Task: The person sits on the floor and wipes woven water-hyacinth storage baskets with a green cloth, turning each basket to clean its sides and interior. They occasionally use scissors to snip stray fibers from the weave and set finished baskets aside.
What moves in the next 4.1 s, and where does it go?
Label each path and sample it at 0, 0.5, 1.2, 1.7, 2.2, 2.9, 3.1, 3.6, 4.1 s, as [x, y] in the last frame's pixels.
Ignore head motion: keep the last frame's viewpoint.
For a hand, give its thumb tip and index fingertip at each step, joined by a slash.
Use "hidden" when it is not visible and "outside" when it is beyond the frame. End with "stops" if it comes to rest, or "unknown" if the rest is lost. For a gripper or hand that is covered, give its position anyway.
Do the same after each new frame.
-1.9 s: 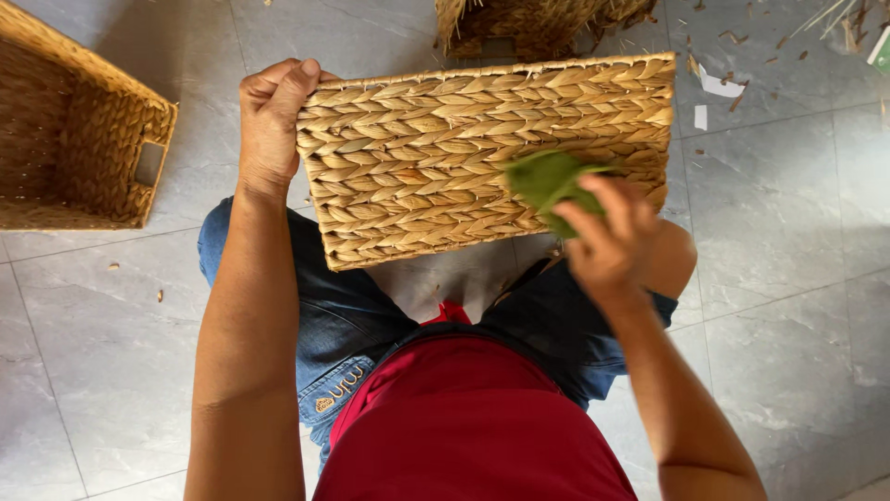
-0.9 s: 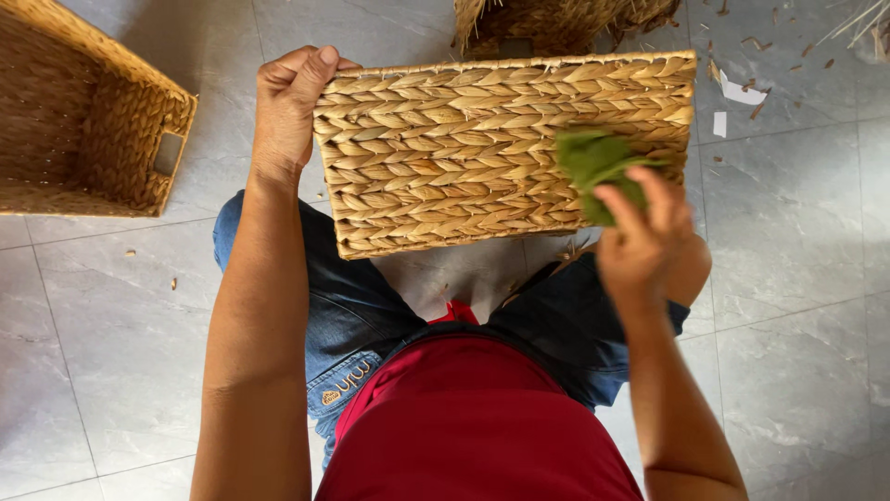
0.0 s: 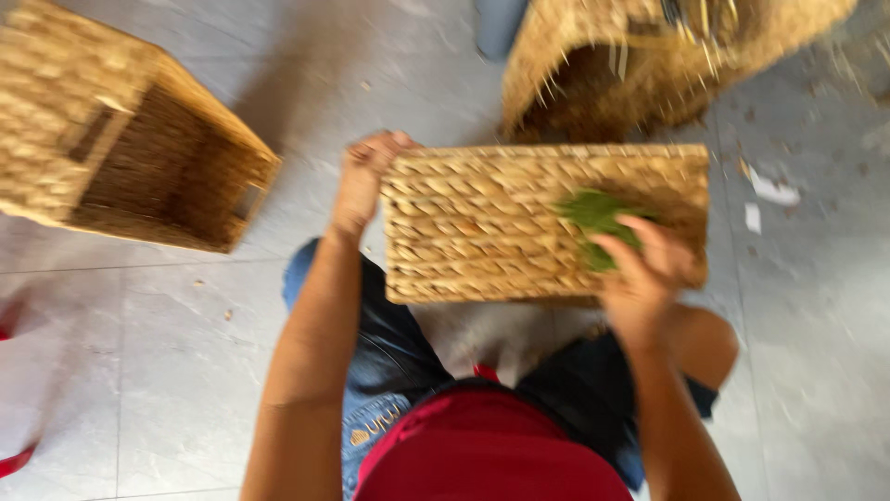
rectangular woven basket: [545, 223] [552, 196] [553, 207] [531, 210] [522, 210] [510, 201] [512, 206] [532, 218] [544, 217]
green cloth: [598, 223] [478, 206] [654, 212] [409, 260] [694, 242] [631, 281] [666, 284] [691, 271] [512, 140]
left hand: [407, 137]/[418, 150] [413, 91]/[430, 111] [419, 102]/[432, 120] [383, 122]/[394, 145] [378, 119]/[396, 135] [337, 170]/[391, 158] [305, 163]/[373, 159] [409, 168]/[385, 118] [402, 142]/[400, 111]
right hand: [619, 273]/[600, 244] [493, 240]/[479, 219] [641, 228]/[640, 196] [417, 313]/[394, 297] [694, 287]/[713, 249] [643, 263]/[647, 238] [685, 275]/[689, 252] [708, 256]/[707, 246] [487, 215]/[511, 171]

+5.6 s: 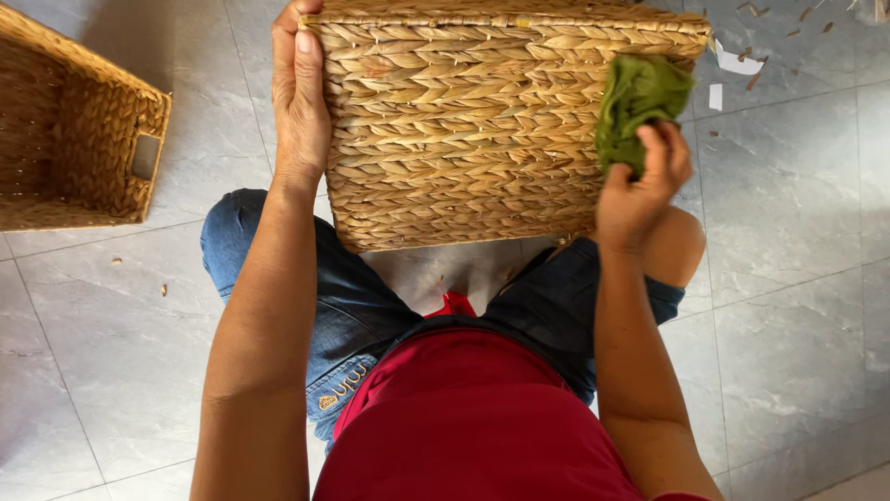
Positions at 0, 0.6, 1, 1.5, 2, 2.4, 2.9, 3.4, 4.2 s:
rectangular woven basket: [498, 125] [489, 122] [484, 125] [475, 123] [474, 124] [470, 113] [471, 117] [485, 118] [495, 113]
green cloth: [640, 111] [372, 176] [608, 151] [388, 206] [618, 166] [427, 136] [636, 83] [439, 72] [342, 59]
left hand: [302, 37]/[320, 4] [282, 30]/outside [291, 33]/[314, 10] [295, 25]/outside [299, 30]/outside [290, 21]/outside [300, 21]/outside [306, 22]/outside [270, 5]/outside
right hand: [619, 163]/[627, 125] [390, 224]/[372, 212] [576, 197]/[590, 178] [393, 263]/[393, 247] [575, 202]/[592, 194] [403, 196]/[403, 180] [594, 135]/[602, 120] [462, 122]/[444, 111] [352, 118]/[341, 114]

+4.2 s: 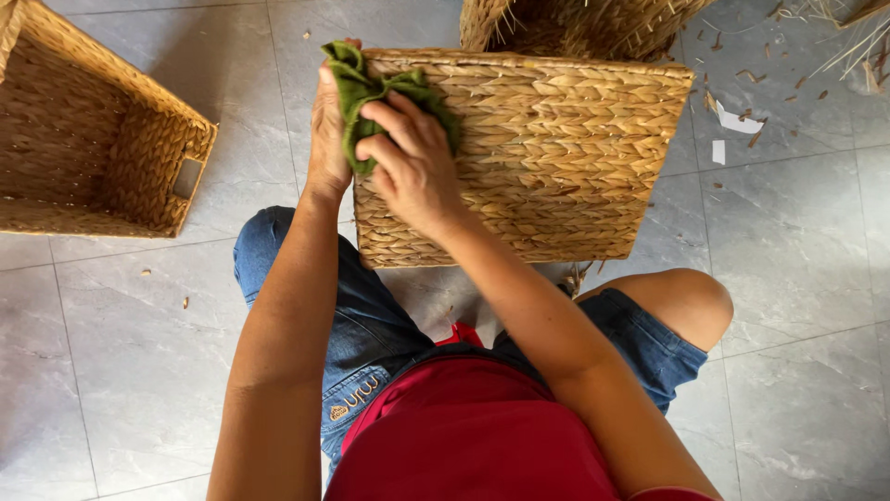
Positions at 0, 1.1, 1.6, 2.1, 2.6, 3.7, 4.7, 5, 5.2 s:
rectangular woven basket: [512, 156] [519, 161] [518, 159] [514, 160] [505, 161] [489, 156] [495, 163] [501, 166] [507, 161]
green cloth: [378, 104] [468, 173] [512, 188] [494, 226] [549, 216] [533, 174] [442, 94] [651, 106] [590, 85]
left hand: [324, 58]/[358, 25] [357, 75]/[376, 47] [365, 67]/[379, 42] [357, 76]/[367, 57] [352, 77]/[359, 49] [340, 67]/[341, 31] [344, 66]/[346, 34] [360, 59]/[361, 26] [359, 56]/[361, 24]
right hand: [382, 155]/[374, 151] [484, 221]/[475, 210] [490, 235]/[483, 232] [498, 268]/[494, 262] [522, 248]/[520, 244] [498, 203]/[513, 184] [456, 153]/[435, 120] [643, 128]/[668, 85] [570, 126]/[577, 99]

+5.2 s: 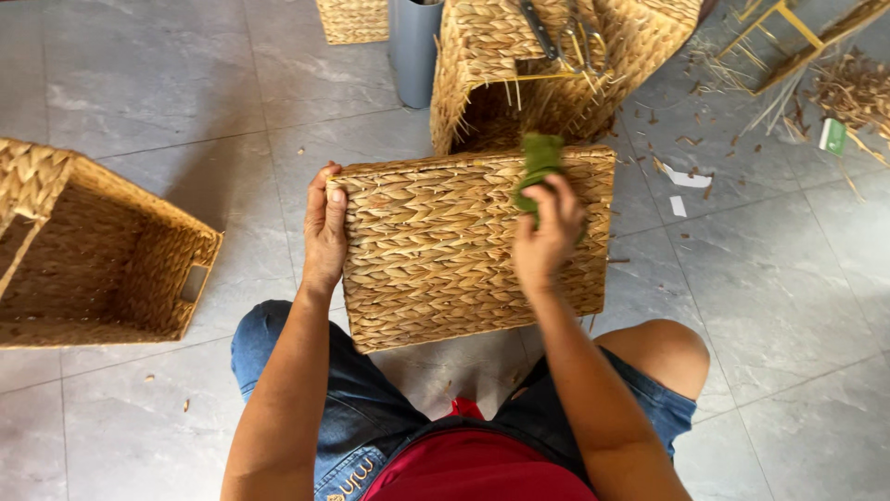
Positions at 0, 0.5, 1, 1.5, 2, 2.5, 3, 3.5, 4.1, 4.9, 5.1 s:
green cloth: [540, 173] [410, 197] [562, 169] [392, 199] [547, 174] [385, 210] [564, 192] [375, 253] [527, 241] [582, 267] [536, 265]
right hand: [530, 206]/[530, 185] [426, 231]/[409, 219] [541, 197]/[536, 175] [416, 228]/[397, 222] [528, 202]/[528, 188] [403, 239]/[389, 229] [549, 223]/[543, 212] [392, 302]/[369, 291] [511, 278]/[504, 263] [568, 299]/[567, 283] [520, 300]/[517, 285]

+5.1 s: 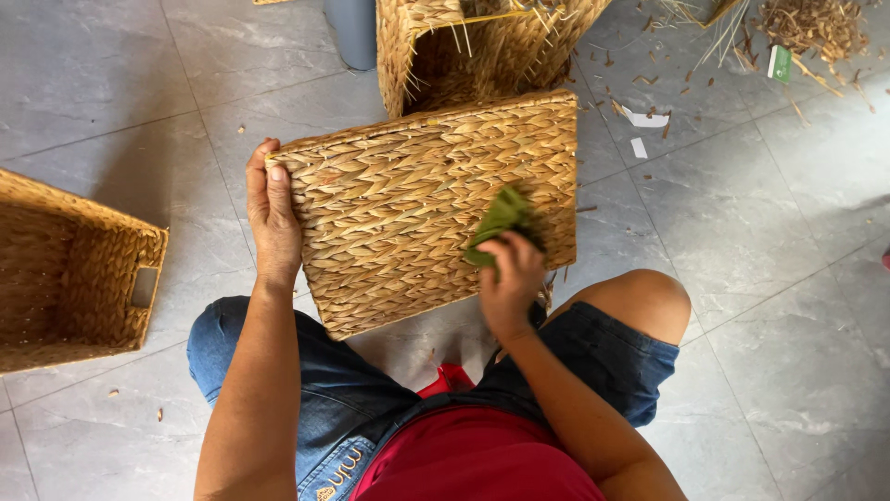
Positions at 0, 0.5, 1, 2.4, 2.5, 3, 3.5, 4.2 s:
green cloth: [503, 223] [336, 290] [546, 215] [348, 212] [355, 208] [538, 147] [346, 260] [346, 321]
right hand: [492, 260]/[486, 246] [347, 340]/[328, 326] [529, 248]/[527, 234] [334, 266]/[308, 245] [346, 246]/[325, 232] [549, 161]/[548, 139] [371, 297]/[353, 288] [385, 337]/[369, 336]

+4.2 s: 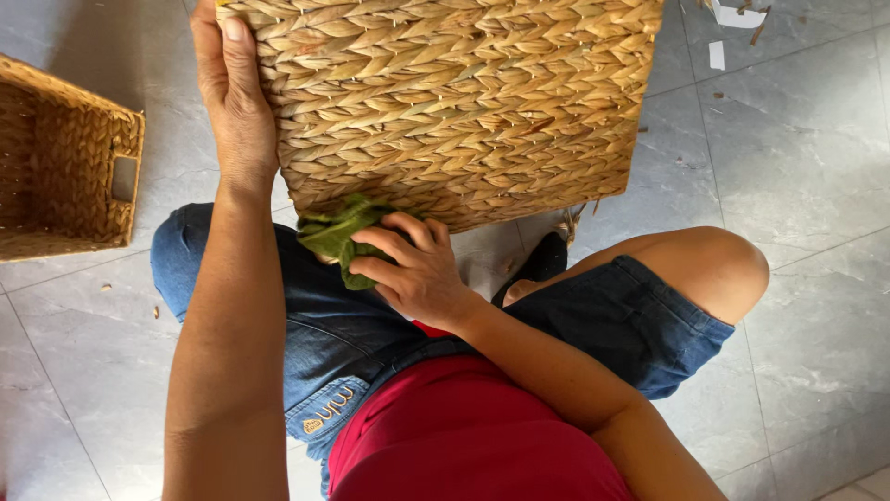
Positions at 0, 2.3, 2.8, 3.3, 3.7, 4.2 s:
rectangular woven basket: [452, 100] [439, 154] [427, 150] [424, 136] [430, 130] [429, 120]
green cloth: [348, 237] [625, 158] stops
right hand: [391, 258]/[372, 256] [619, 140]/[648, 114] [616, 141]/[644, 115] [617, 141]/[642, 117] [617, 140]/[638, 119] [620, 140]/[636, 121]

